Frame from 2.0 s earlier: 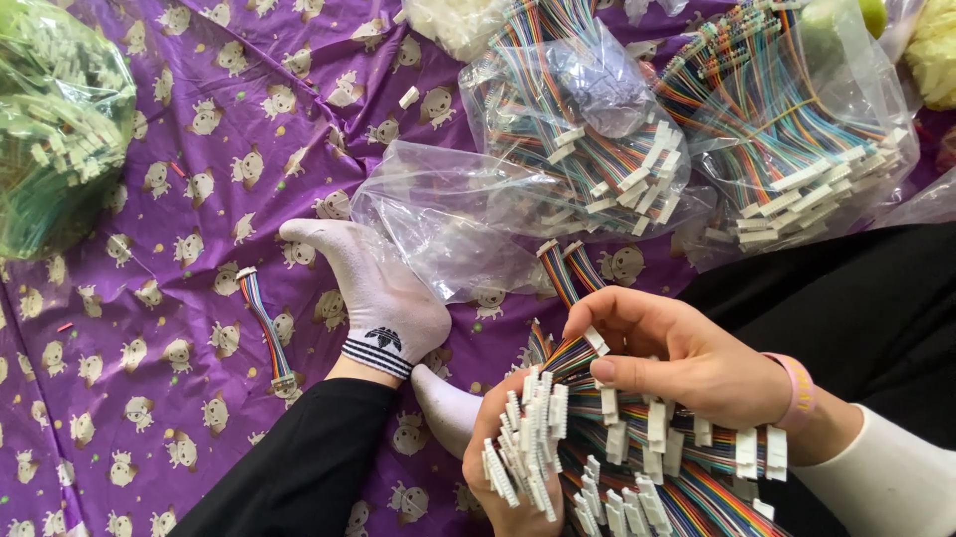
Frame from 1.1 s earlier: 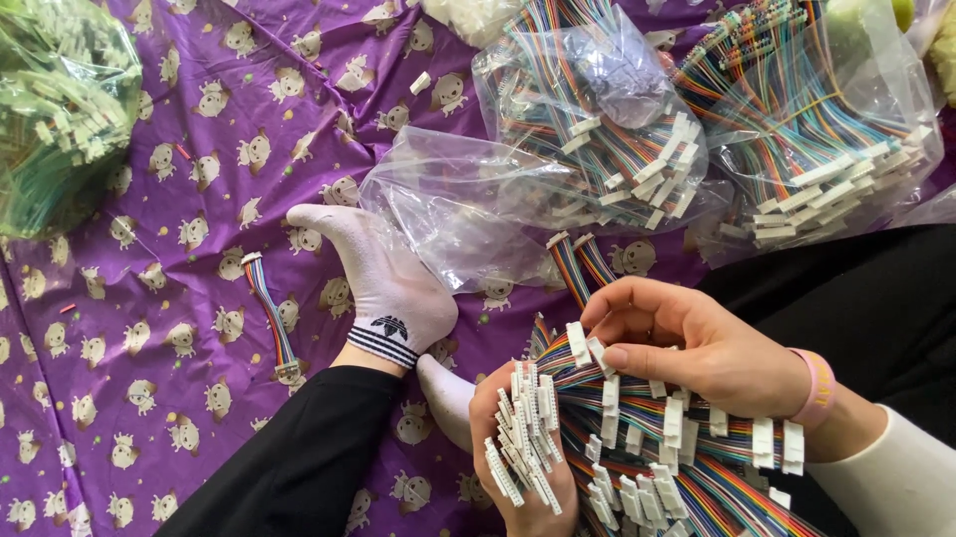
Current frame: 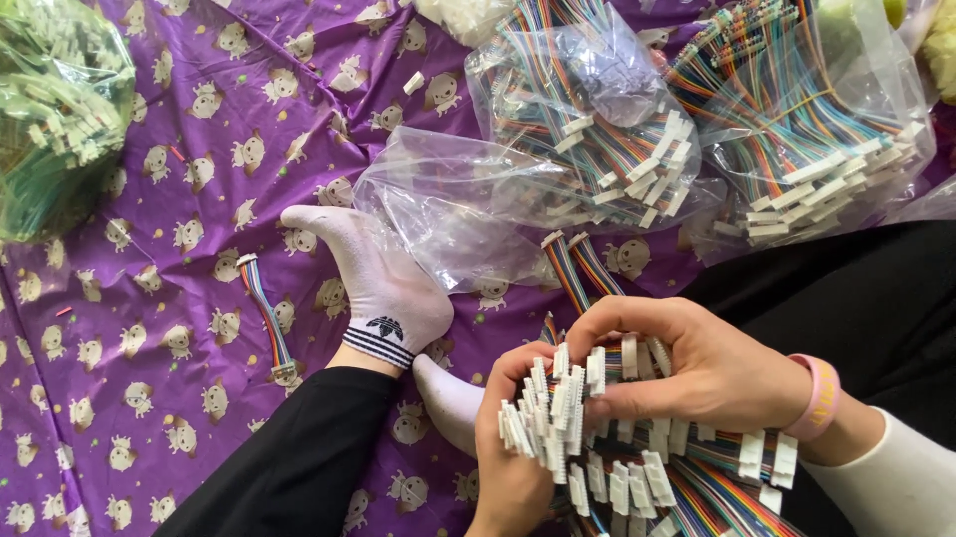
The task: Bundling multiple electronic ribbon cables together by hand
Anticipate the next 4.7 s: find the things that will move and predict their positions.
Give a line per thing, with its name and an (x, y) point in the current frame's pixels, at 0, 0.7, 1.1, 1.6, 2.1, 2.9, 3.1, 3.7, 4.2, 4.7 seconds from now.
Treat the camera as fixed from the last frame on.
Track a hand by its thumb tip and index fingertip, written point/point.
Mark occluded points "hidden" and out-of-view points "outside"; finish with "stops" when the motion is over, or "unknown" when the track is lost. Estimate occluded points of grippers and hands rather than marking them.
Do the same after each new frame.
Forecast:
left hand: (588, 417)/(552, 358) (548, 389)/(537, 353) (544, 385)/(537, 364) (541, 385)/(537, 363) (538, 384)/(536, 363) (581, 406)/(536, 369) (593, 405)/(540, 374) (580, 400)/(537, 374) (583, 416)/(540, 371) (585, 415)/(541, 372)
right hand: (602, 406)/(578, 360) (620, 345)/(591, 308) (617, 344)/(589, 316) (616, 345)/(588, 312) (614, 343)/(585, 321) (624, 350)/(626, 369) (621, 343)/(590, 337) (620, 342)/(584, 304) (618, 331)/(572, 281) (614, 330)/(567, 302)

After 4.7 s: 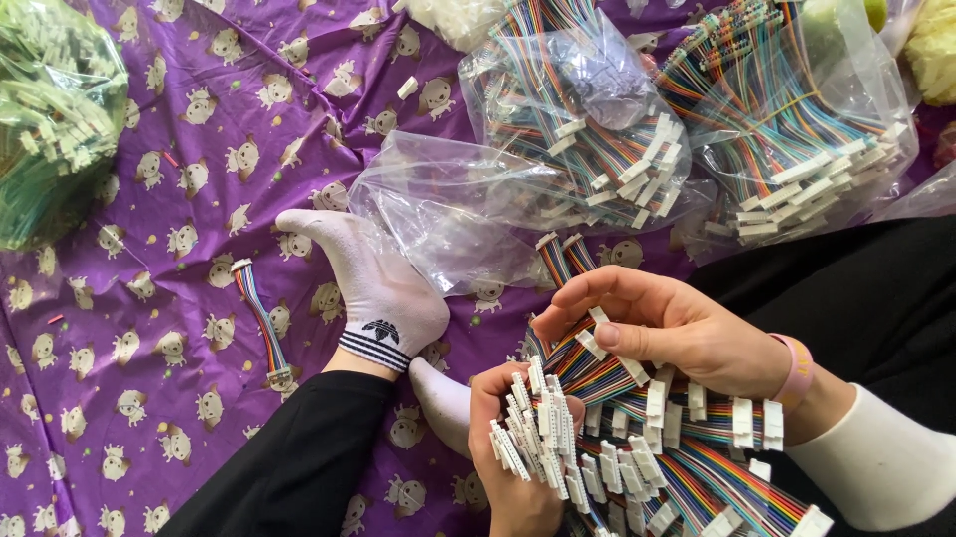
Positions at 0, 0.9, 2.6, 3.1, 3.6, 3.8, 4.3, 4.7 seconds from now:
bundle of rainbow ribbon cables: (615, 430) (622, 431) (626, 440) (582, 395) (484, 417) (523, 409) (585, 420) (596, 453)
single rainbow ribbon cable: hidden hidden (788, 349) (341, 286) (273, 350) stops
left hand: (577, 417)/(533, 375) (580, 424)/(545, 385) (588, 420)/(558, 386) (425, 298)/(430, 301) (236, 247)/(333, 246) (319, 256)/(308, 244) (283, 264)/(281, 236) (575, 444)/(542, 380)
right hand: (603, 332)/(557, 306) (606, 330)/(559, 314) (890, 306)/(916, 332) (299, 234)/(312, 221) (445, 318)/(429, 294) (523, 334)/(498, 308) (613, 376)/(579, 341) (594, 405)/(560, 386)

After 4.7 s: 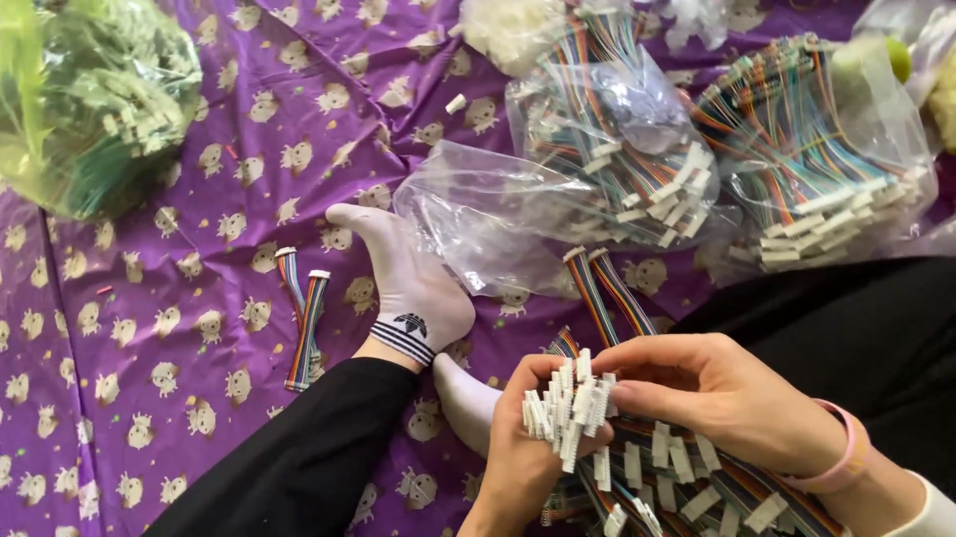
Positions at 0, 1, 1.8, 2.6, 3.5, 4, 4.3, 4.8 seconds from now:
bundle of rainbow ribbon cables: (620, 445) (639, 447) (639, 457) (640, 448) stops
left hand: (599, 436)/(570, 375) (608, 416)/(591, 371) (615, 432)/(583, 379) (608, 419)/(586, 383) (609, 429)/(594, 386) (614, 434)/(584, 376) (611, 429)/(582, 374) (612, 433)/(587, 382)
right hand: (621, 397)/(588, 380) (647, 374)/(620, 350) (621, 400)/(600, 392) (644, 362)/(609, 365) (655, 364)/(607, 327) (635, 400)/(613, 398) (646, 369)/(622, 353) (646, 369)/(623, 358)

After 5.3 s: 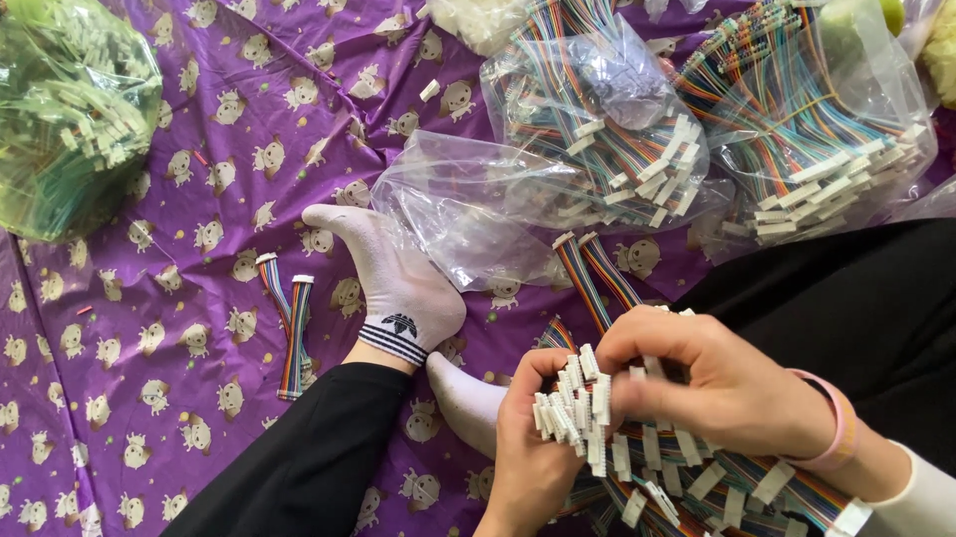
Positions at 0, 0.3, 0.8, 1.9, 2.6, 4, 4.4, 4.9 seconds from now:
bundle of rainbow ribbon cables: (630, 445) (632, 446) (636, 446) (633, 440) (631, 441) (623, 437) (629, 423) (630, 422)
left hand: (613, 416)/(583, 369) (614, 432)/(582, 368) (604, 428)/(589, 369) (585, 430)/(568, 386) (586, 448)/(572, 400) (581, 424)/(550, 375) (585, 422)/(556, 375) (590, 423)/(555, 378)
right hand: (612, 412)/(600, 387) (608, 396)/(593, 390) (616, 357)/(596, 375) (630, 352)/(609, 331) (633, 357)/(615, 348) (635, 428)/(611, 379) (655, 381)/(611, 338) (664, 362)/(615, 334)

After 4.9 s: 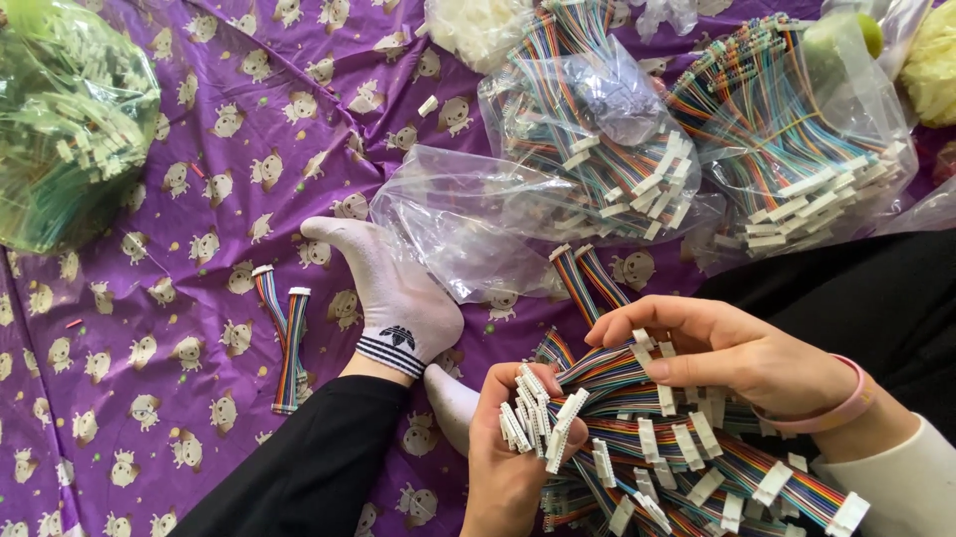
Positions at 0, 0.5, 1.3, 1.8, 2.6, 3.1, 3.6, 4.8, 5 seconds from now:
left hand: (585, 434)/(550, 389) (587, 435)/(552, 388) (589, 437)/(556, 389) (600, 437)/(562, 383) (604, 429)/(569, 379) (608, 436)/(570, 384) (607, 473)/(569, 406) (580, 452)/(558, 392) (586, 442)/(561, 382)
right hand: (656, 373)/(609, 346) (656, 365)/(608, 338) (659, 361)/(622, 348) (633, 387)/(608, 374) (641, 387)/(618, 374) (651, 377)/(618, 338) (651, 382)/(620, 353) (650, 369)/(620, 364) (648, 380)/(622, 382)

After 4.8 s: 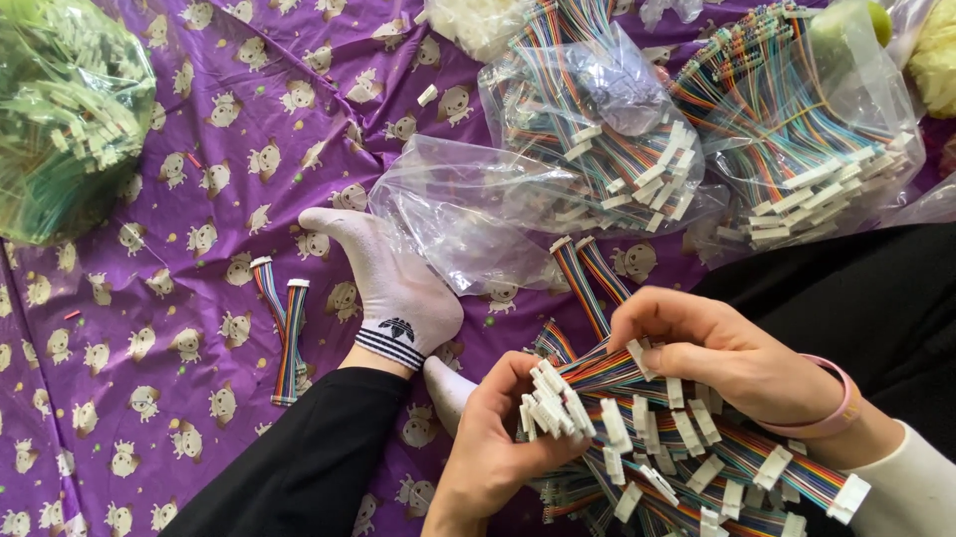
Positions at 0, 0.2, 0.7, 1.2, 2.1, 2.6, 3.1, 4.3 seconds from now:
left hand: (580, 443)/(558, 383) (586, 433)/(561, 373) (587, 425)/(558, 369) (577, 450)/(562, 377) (577, 412)/(559, 359) (569, 399)/(554, 355) (567, 400)/(555, 355) (573, 396)/(556, 351)
right hand: (651, 360)/(620, 355) (649, 371)/(622, 373) (634, 381)/(613, 375) (637, 359)/(607, 361) (627, 366)/(587, 351) (629, 357)/(594, 341) (633, 348)/(597, 334) (608, 366)/(577, 342)

